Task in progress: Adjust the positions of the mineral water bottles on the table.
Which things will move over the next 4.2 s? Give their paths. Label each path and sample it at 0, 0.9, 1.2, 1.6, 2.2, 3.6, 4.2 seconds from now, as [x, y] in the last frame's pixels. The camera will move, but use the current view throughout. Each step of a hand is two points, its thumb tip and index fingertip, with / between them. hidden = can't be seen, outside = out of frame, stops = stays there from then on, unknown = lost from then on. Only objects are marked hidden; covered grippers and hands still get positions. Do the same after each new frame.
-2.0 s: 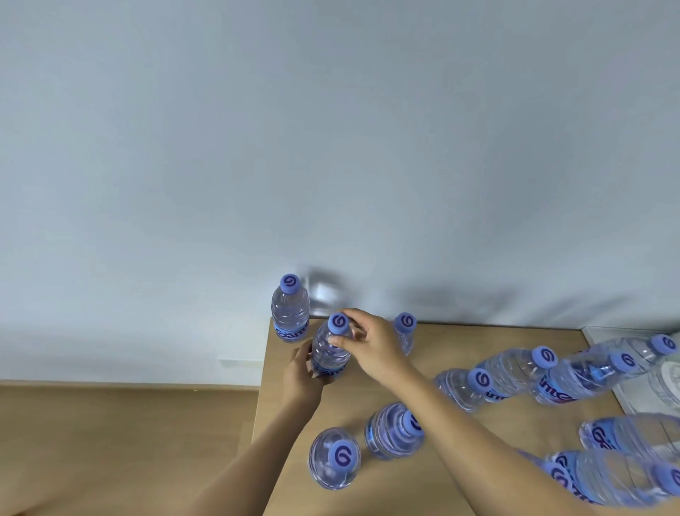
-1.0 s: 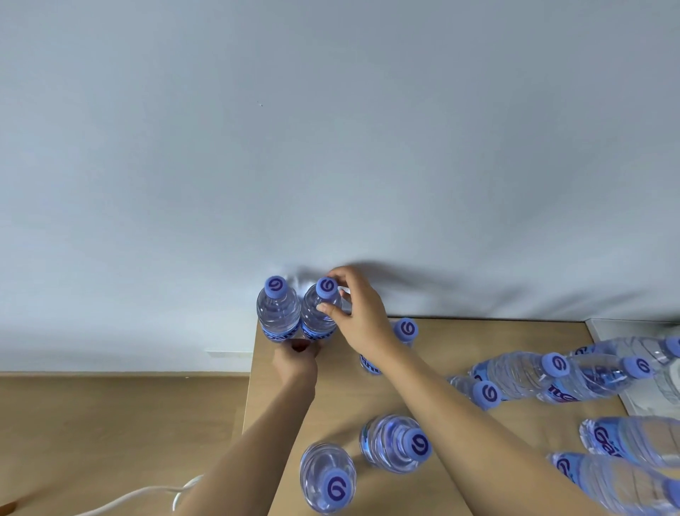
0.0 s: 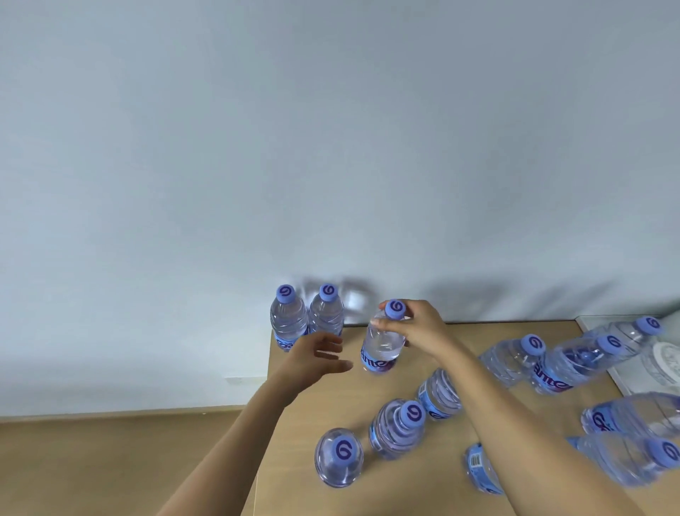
clear water bottle with blue cap: [384, 339] [371, 243] [365, 248] [360, 229] [362, 233] [378, 241] [379, 238]
left hand: [352, 364]/[342, 343] [397, 350]/[389, 291] [393, 353]/[382, 288] [405, 339]/[363, 262] [398, 340]/[377, 278] [404, 370]/[400, 287] [412, 354]/[395, 283]
right hand: [370, 322]/[378, 314] [359, 95]/[307, 139] [332, 105]/[315, 146] [327, 74]/[328, 124] [326, 87]/[336, 120] [367, 82]/[328, 99] [367, 111]/[358, 118]

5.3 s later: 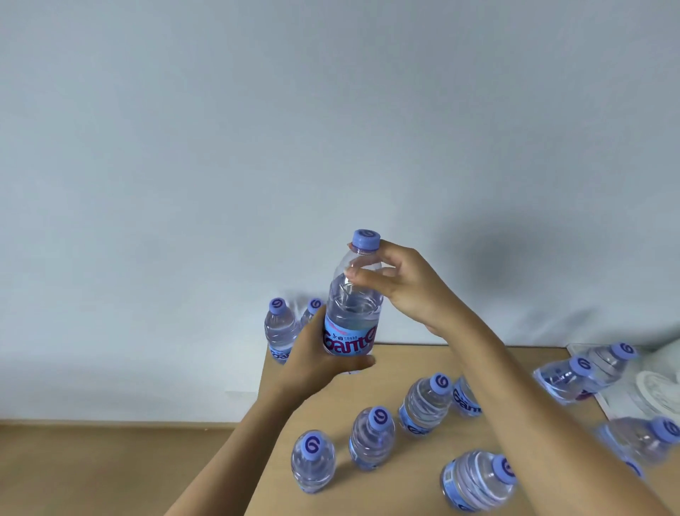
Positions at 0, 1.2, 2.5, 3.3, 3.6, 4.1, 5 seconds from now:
clear water bottle with blue cap: [354, 303] [370, 294] [366, 277] [415, 327] stops
clear water bottle with blue cap: [426, 404] [426, 404] [426, 404] [428, 407] [433, 401] [449, 310] [473, 243]
left hand: [373, 363]/[356, 320] [368, 383]/[357, 346] [362, 358]/[354, 360] [389, 367]/[382, 358] [406, 382]/[383, 353] [474, 362]/[444, 328] [501, 309]/[479, 269]
right hand: [347, 269]/[348, 259] [357, 353]/[355, 332] [353, 332]/[368, 314] [413, 403]/[413, 373] [421, 371]/[422, 369] [441, 232]/[443, 245] [469, 183]/[471, 175]

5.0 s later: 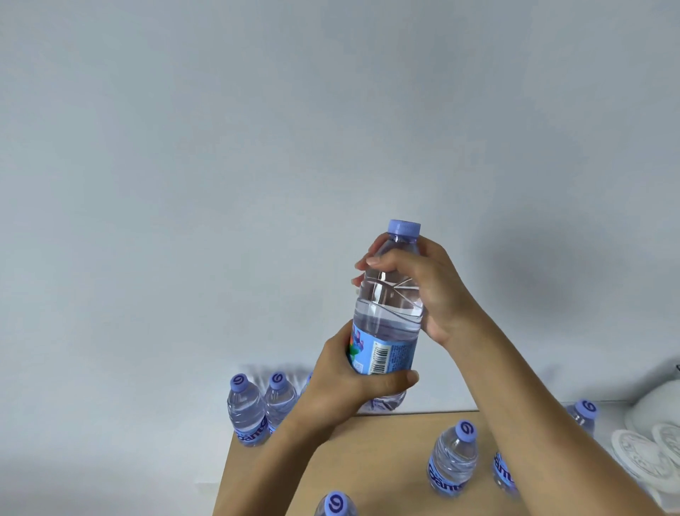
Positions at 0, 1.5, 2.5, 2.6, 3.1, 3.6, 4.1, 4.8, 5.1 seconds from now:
clear water bottle with blue cap: [387, 317] [383, 284] [393, 284] [391, 283] [383, 279] [377, 274] [374, 276] [355, 319] [354, 366]
left hand: [415, 380]/[396, 340] [418, 361]/[386, 313] [424, 370]/[398, 324] [418, 367]/[394, 322] [418, 358]/[385, 314] [410, 353]/[384, 320] [406, 359]/[374, 315] [379, 381]/[356, 347] [366, 417]/[354, 379]
right hand: [367, 268]/[372, 260] [352, 236]/[365, 222] [378, 229]/[383, 216] [376, 227]/[379, 215] [356, 231]/[371, 214] [357, 222]/[360, 206] [348, 225]/[357, 213] [341, 268]/[341, 276] [347, 330]/[345, 331]

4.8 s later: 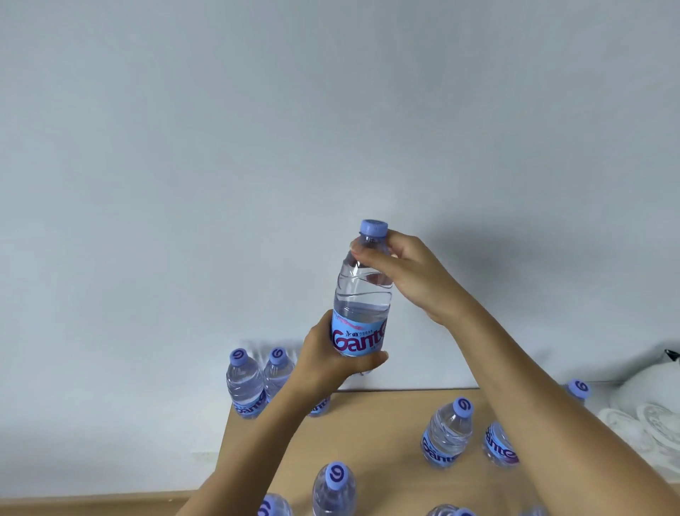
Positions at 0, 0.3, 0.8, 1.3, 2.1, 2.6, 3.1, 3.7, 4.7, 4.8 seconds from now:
clear water bottle with blue cap: [362, 298] [357, 345] [348, 396] [346, 395] [347, 381] [348, 380] [348, 380] hidden hidden hidden
clear water bottle with blue cap: [334, 492] [334, 492] [334, 492] [334, 492] [334, 492] [334, 492] [337, 510] [376, 449] [405, 352] [407, 350]
left hand: [385, 359]/[361, 325] [368, 394]/[356, 357] [354, 434]/[349, 399] [349, 430]/[335, 425] [355, 417]/[351, 415] [333, 399]/[331, 407] [324, 422]/[320, 420] [381, 504]/[347, 431] [431, 446]/[401, 381] [429, 440]/[402, 386]
right hand: [352, 244]/[350, 253] [352, 309]/[350, 310] [341, 381]/[340, 371] [341, 386]/[342, 368] [341, 372]/[360, 357] [340, 395]/[358, 389] outside/[322, 480] [355, 429]/[361, 402] [382, 291]/[386, 282] [384, 288]/[384, 281]

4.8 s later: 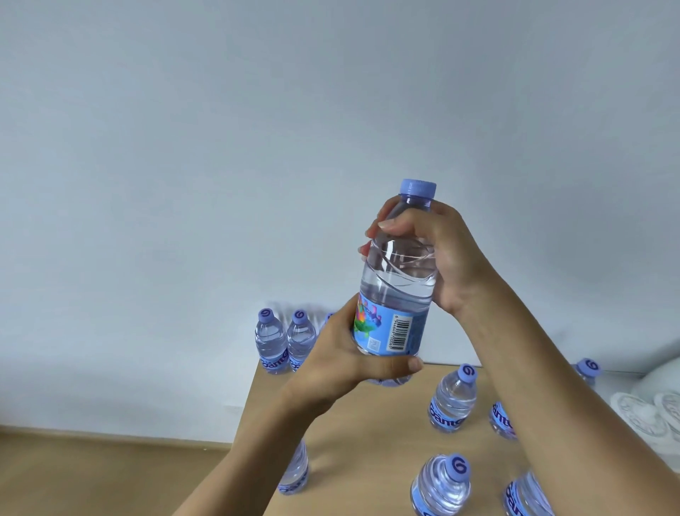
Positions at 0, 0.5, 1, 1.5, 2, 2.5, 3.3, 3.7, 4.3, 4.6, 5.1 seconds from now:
clear water bottle with blue cap: [397, 283] [384, 267] [381, 270] [388, 270] [377, 268] [389, 267] [380, 261] [350, 271] [258, 325] [246, 364] [251, 402]
left hand: [415, 364]/[397, 322] [411, 344]/[380, 294] [403, 351]/[383, 305] [412, 360]/[391, 308] [404, 344]/[375, 302] [407, 363]/[392, 308] [404, 349]/[384, 306] [375, 346]/[360, 315] [280, 379]/[271, 344] [264, 414]/[251, 381] [267, 443]/[257, 411]
right hand: [382, 232]/[381, 226] [362, 216]/[377, 213] [363, 209]/[366, 207] [358, 228]/[369, 219] [344, 205]/[367, 206] [367, 214]/[370, 205] [361, 215]/[364, 202] [328, 204]/[338, 204] [242, 290]/[245, 294] [226, 342]/[236, 342] [237, 394]/[243, 377]

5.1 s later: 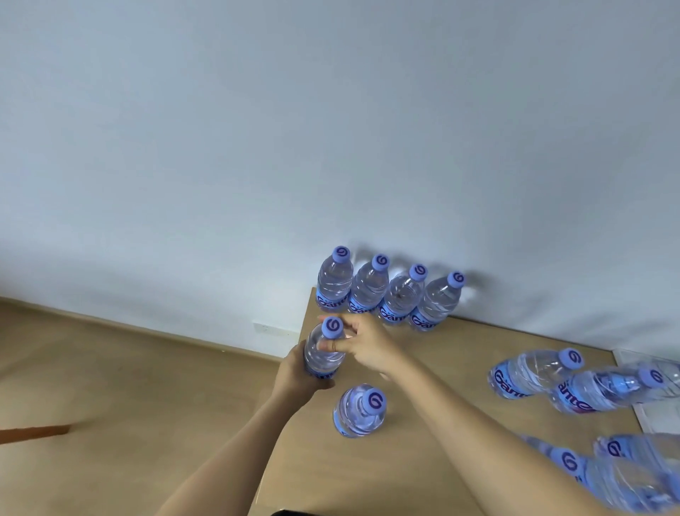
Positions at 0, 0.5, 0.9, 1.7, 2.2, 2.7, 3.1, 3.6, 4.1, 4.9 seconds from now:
clear water bottle with blue cap: [324, 349] [329, 322] [334, 305] [340, 317] stops
clear water bottle with blue cap: [359, 412] [359, 412] [359, 412] [359, 412] [357, 402] [394, 368] [453, 290] [490, 258] [504, 236] [521, 227]
left hand: [334, 388]/[323, 355] [335, 357]/[323, 329] [336, 341]/[327, 313] [317, 367]/[307, 344] [335, 433]/[327, 391] [427, 449]/[401, 369] [501, 375]/[471, 324] [548, 362]/[514, 292] [585, 359]/[539, 283] [615, 379]/[563, 297]
right hand: [319, 345]/[320, 324] [321, 320]/[322, 298] [322, 304]/[324, 280] [354, 337]/[349, 326] [343, 404]/[349, 392] [398, 343]/[405, 351] [512, 224]/[497, 241] [554, 215]/[575, 204] [624, 151]/[604, 146] outside/[676, 113]

